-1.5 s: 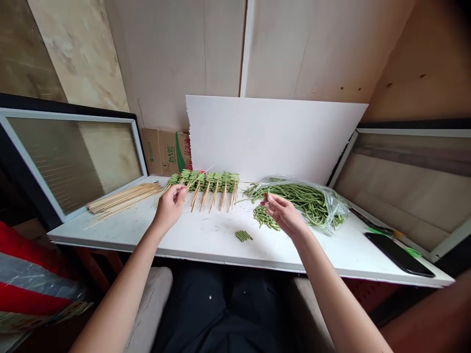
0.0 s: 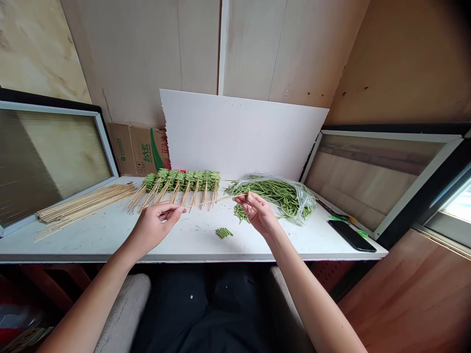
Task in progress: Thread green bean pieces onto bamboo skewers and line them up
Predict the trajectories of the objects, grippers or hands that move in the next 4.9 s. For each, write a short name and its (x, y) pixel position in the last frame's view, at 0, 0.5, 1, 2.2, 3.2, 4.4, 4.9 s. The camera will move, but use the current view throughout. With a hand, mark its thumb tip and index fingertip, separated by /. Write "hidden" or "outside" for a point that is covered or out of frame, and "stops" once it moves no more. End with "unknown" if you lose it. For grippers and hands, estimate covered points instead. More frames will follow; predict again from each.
thin bamboo skewer: (208, 203) (204, 204) (203, 205) (205, 206) (207, 219) (208, 221) (208, 224)
short green bean piece: (247, 196) (244, 199) (242, 200) (235, 203) (232, 210) (225, 212) (220, 216)
left hand: (184, 210)/(185, 212) (184, 210)/(186, 212) (185, 211)/(187, 213) (187, 217)/(189, 220) (185, 224)/(191, 228) (194, 227)/(197, 234) (200, 231)/(198, 239)
right hand: (247, 197)/(244, 195) (245, 198)/(243, 198) (242, 199)/(240, 201) (235, 200)/(235, 204) (237, 209)/(235, 210) (227, 213)/(224, 214) (223, 217)/(218, 219)

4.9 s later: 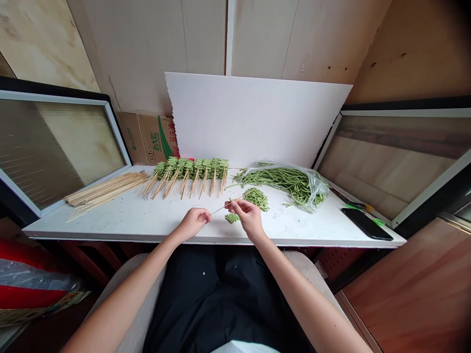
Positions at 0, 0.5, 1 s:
thin bamboo skewer: (218, 210) (210, 201) (209, 201)
short green bean piece: (230, 202) (221, 192) (221, 192)
left hand: (210, 216)/(209, 223) (201, 205)/(203, 211) (201, 206)/(203, 211)
right hand: (233, 203)/(228, 205) (236, 215)/(236, 214) (242, 219)/(239, 218)

